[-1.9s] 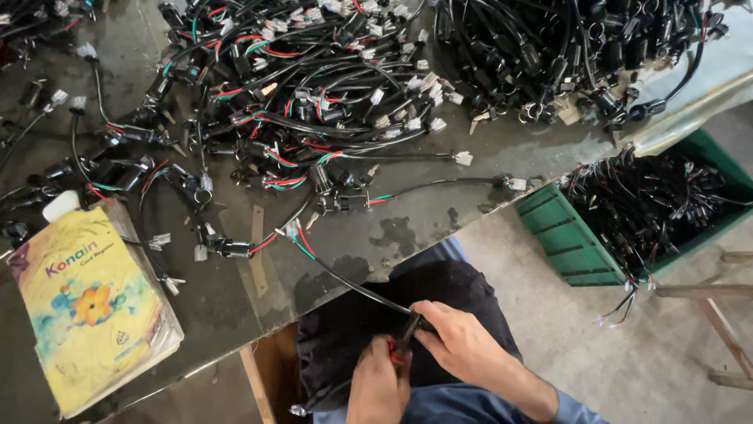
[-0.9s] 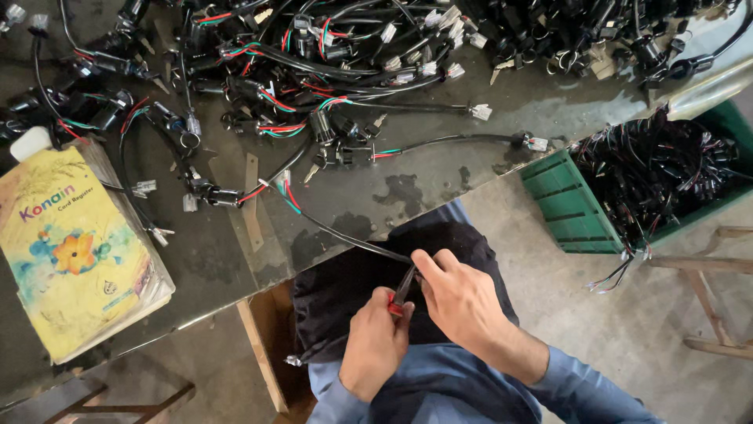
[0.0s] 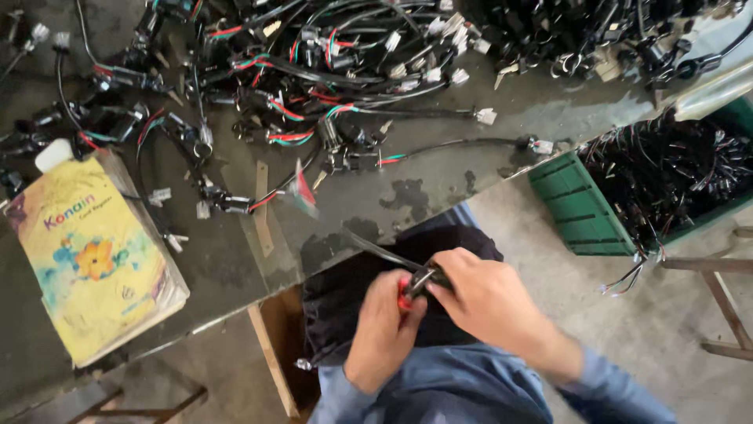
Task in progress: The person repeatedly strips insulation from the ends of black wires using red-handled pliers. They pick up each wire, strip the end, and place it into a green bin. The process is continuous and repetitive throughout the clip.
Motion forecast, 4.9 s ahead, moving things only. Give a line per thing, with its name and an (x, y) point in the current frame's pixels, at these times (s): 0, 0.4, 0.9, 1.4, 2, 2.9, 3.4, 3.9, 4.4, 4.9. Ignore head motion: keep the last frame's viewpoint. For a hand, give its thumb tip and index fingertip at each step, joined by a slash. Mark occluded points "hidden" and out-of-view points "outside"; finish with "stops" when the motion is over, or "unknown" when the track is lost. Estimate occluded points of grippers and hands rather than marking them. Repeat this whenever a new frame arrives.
red-handled pliers: (408, 292) (360, 273) (336, 219) (330, 218) (330, 218) (330, 218) (330, 218) (330, 218) (330, 218) (398, 312)
black wire with key switch: (382, 253) (590, 93) hidden hidden hidden hidden hidden hidden hidden hidden
black wire with key switch: (433, 146) (433, 146) (547, 222) (485, 316) (447, 282) (339, 267) (346, 267) (348, 282) (406, 218) (381, 247)
left hand: (421, 301)/(408, 288) (375, 276)/(358, 266) (367, 243)/(336, 206) (424, 313)/(428, 308) (423, 310)/(424, 319) (386, 292)/(370, 270) (395, 308)/(377, 280) (396, 318)/(400, 298) (364, 253)/(335, 221) (413, 320)/(405, 303)
right hand: (429, 296)/(435, 276) (544, 156)/(596, 121) (528, 217)/(529, 212) (471, 307)/(450, 299) (493, 231)/(471, 241) (398, 309)/(398, 288) (400, 309)/(402, 287) (405, 317)/(411, 304) (425, 290)/(423, 265) (429, 299)/(416, 271)

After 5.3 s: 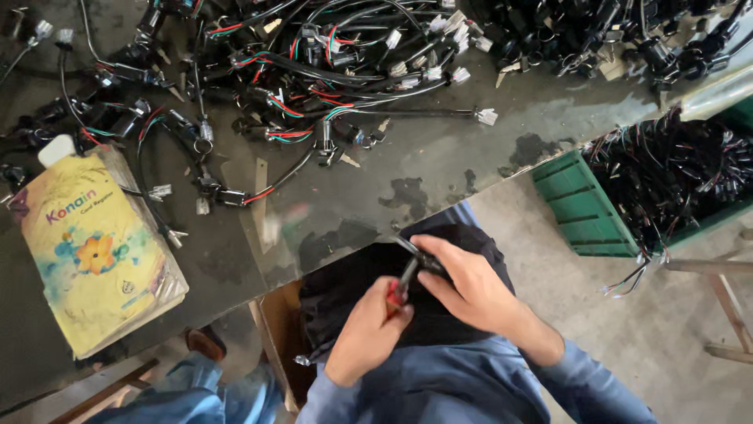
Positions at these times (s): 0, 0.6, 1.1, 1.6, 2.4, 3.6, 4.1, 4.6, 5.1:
red-handled pliers: (398, 292) (400, 292) (403, 286) (399, 287) (324, 189) stops
black wire with key switch: (402, 241) (373, 231) (378, 235) (351, 262) hidden hidden hidden hidden hidden
black wire with key switch: (386, 113) (386, 113) (386, 113) (386, 113) (365, 154) (279, 295) (330, 257) (329, 254) (338, 294)
left hand: (413, 305)/(403, 290) (405, 297)/(393, 286) (415, 295)/(402, 281) (409, 290)/(398, 272) (347, 237)/(304, 210) (312, 299)/(339, 309) (377, 288)/(360, 267) (378, 290)/(360, 264) (395, 304)/(390, 287)
right hand: (426, 279)/(416, 247) (418, 279)/(413, 257) (420, 278)/(422, 251) (422, 298)/(422, 277) (455, 194)/(460, 189) (375, 327)/(380, 320) (387, 304)/(385, 284) (385, 309)/(373, 290) (404, 311)/(406, 300)

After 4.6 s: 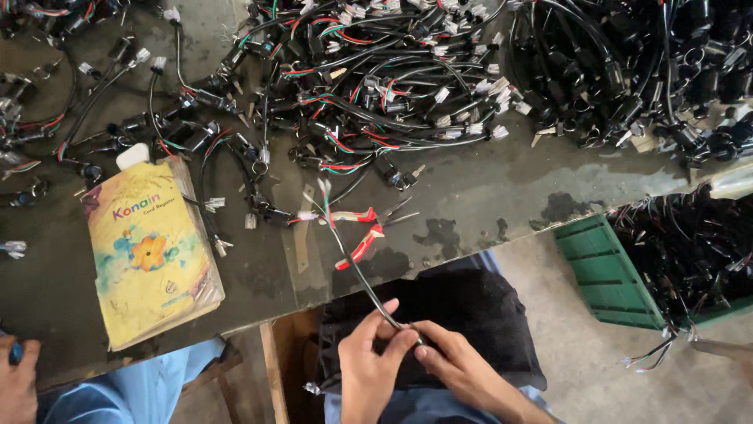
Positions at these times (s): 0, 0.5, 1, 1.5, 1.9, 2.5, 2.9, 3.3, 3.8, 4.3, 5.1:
red-handled pliers: (372, 224) (372, 224) (372, 224) (372, 224) (369, 286) (431, 325) (432, 327) (426, 327) (431, 319) (424, 326) (380, 245)
black wire with key switch: (367, 289) (372, 329) (366, 325) (400, 291) (432, 247) (423, 254) (414, 272) (405, 264) (401, 264) (397, 273) hidden
left hand: (409, 329)/(393, 303) (424, 345)/(421, 328) (420, 353)/(424, 333) (429, 353)/(411, 299) (378, 297)/(368, 287) (444, 336)/(437, 318) (441, 345)/(433, 329) (434, 336)/(423, 325) (445, 331)/(432, 320) (436, 336)/(425, 328) (412, 282)/(395, 258)
right hand: (414, 349)/(403, 329) (432, 354)/(434, 344) (426, 354)/(431, 343) (465, 357)/(446, 348) (459, 310)/(454, 293) (464, 315)/(451, 289) (453, 324)/(447, 286) (447, 318)/(444, 293) (448, 317)/(454, 295) (442, 323)/(449, 306) (452, 163)/(451, 143)

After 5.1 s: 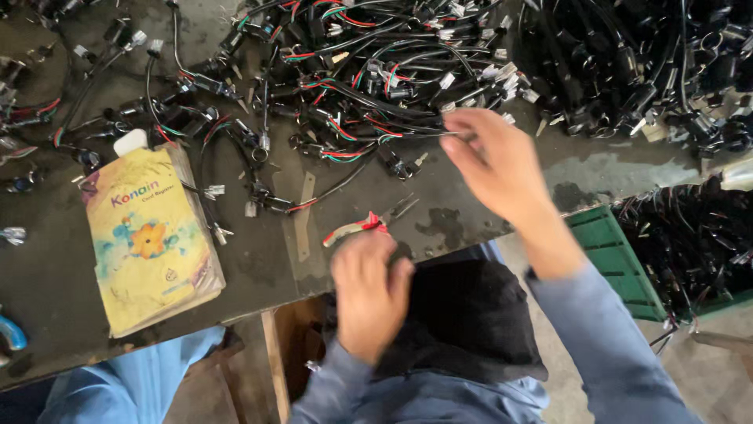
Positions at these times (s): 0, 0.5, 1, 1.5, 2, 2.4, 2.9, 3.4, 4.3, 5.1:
red-handled pliers: (374, 224) (374, 224) (374, 224) (374, 224) (374, 224) (374, 224) (374, 224) (374, 224) (374, 224) (370, 254)
black wire with key switch: (438, 134) (366, 106) (442, 313) (459, 321) (344, 297) (372, 295) (366, 300) (364, 290) (353, 295) (416, 234)
left hand: (407, 268)/(390, 243) (406, 322)/(393, 307) (428, 331)/(424, 318) (436, 343)/(428, 345) (340, 318)/(362, 329) (400, 327)/(389, 306) (406, 331)/(393, 308) (401, 330)/(386, 305) (418, 328)/(421, 319) (385, 263)/(369, 249)
right hand: (453, 146)/(453, 124) (395, 120)/(409, 125) (469, 303)/(453, 284) (479, 271)/(498, 259) (402, 357)/(403, 354) (413, 346)/(414, 323) (410, 351)/(408, 330) (410, 348)/(402, 335) (423, 339)/(431, 325) (438, 293)/(439, 273)

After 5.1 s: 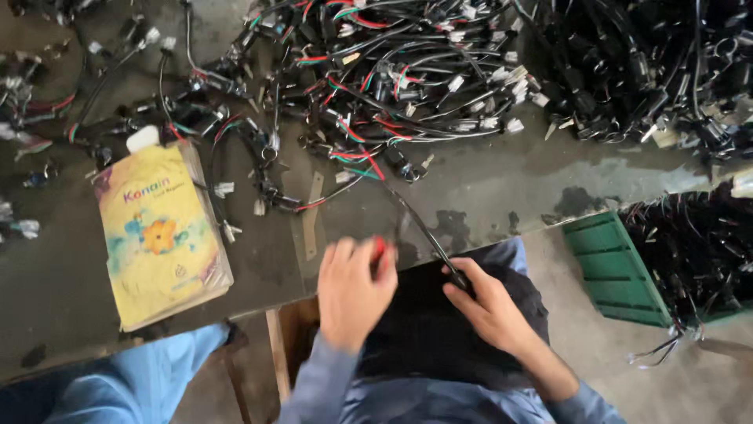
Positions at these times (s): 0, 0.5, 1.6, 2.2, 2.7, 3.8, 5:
red-handled pliers: (378, 250) (433, 316) (425, 314) (426, 327) (395, 222) stops
black wire with key switch: (425, 230) (403, 267) (398, 266) (397, 272) hidden hidden hidden
black wire with key switch: (315, 204) (315, 204) (315, 204) (315, 204) (315, 204) (426, 292) (375, 271)
left hand: (392, 259)/(377, 244) (446, 322)/(442, 308) (442, 321)/(431, 311) (435, 336)/(420, 332) (373, 208)/(364, 189) (420, 321)/(426, 330) (413, 312)/(399, 285)
right hand: (445, 290)/(446, 270) (452, 324)/(441, 295) (438, 309)/(444, 289) (433, 316)/(438, 301) (451, 284)/(463, 262) (468, 294)/(454, 278) (425, 328)/(423, 302)

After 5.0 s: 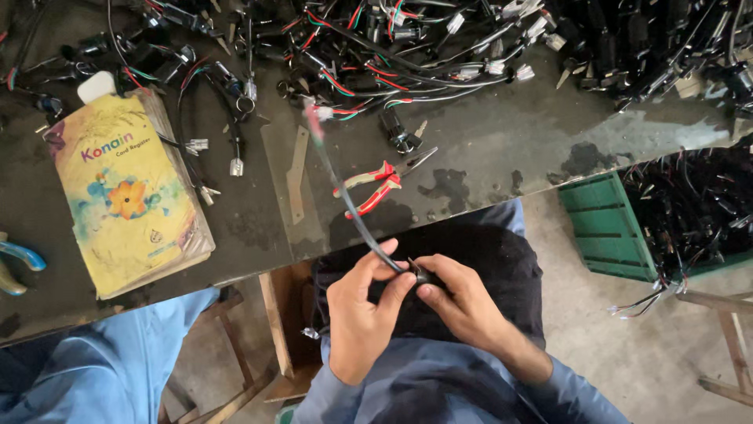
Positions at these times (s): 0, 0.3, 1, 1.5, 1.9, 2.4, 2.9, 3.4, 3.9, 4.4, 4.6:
red-handled pliers: (388, 177) (388, 177) (388, 177) (390, 179) (416, 297) (417, 286) (413, 291) (417, 290) (422, 285) (421, 284) (398, 275)
black wire with key switch: (367, 238) (347, 259) (367, 250) (421, 189) (408, 234) (403, 225) (401, 219) (392, 224) (393, 224) (402, 230) (496, 225)
left hand: (408, 278)/(393, 249) (424, 287)/(418, 269) (420, 296)/(425, 278) (398, 201)/(380, 174) (429, 305)/(422, 290) (424, 296)/(414, 283) (423, 299)/(411, 284) (427, 297)/(412, 288) (437, 287)/(425, 268) (435, 291)/(422, 283) (414, 275)/(396, 264)
right hand: (420, 291)/(417, 264) (425, 294)/(426, 270) (429, 293)/(428, 290) (442, 259)/(444, 233) (449, 287)/(438, 257) (440, 273)/(437, 244) (440, 270)/(439, 246) (445, 272)/(440, 247) (443, 285)/(448, 262) (438, 280)/(444, 258) (503, 206)/(512, 188)

